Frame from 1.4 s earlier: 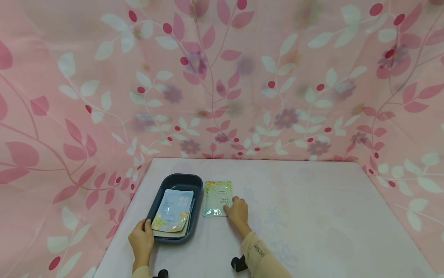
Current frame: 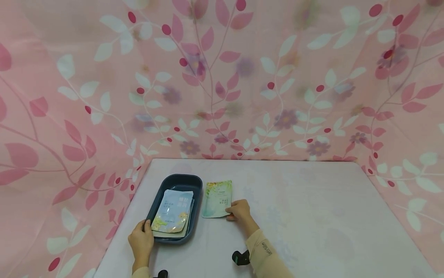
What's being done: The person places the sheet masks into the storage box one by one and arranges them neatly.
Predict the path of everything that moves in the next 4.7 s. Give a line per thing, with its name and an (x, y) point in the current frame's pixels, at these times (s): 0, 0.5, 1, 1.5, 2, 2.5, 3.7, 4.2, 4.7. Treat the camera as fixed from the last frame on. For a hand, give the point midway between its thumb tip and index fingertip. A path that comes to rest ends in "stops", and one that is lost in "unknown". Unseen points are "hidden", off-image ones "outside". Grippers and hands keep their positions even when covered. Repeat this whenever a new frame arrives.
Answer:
green sheet mask packet: (218, 199) (221, 195) (221, 190) (215, 186) (202, 191) (192, 198) (179, 205) (175, 208) (175, 211)
right hand: (226, 210) (232, 205) (233, 200) (227, 197) (215, 201) (204, 207) (187, 214) (183, 219) (183, 225)

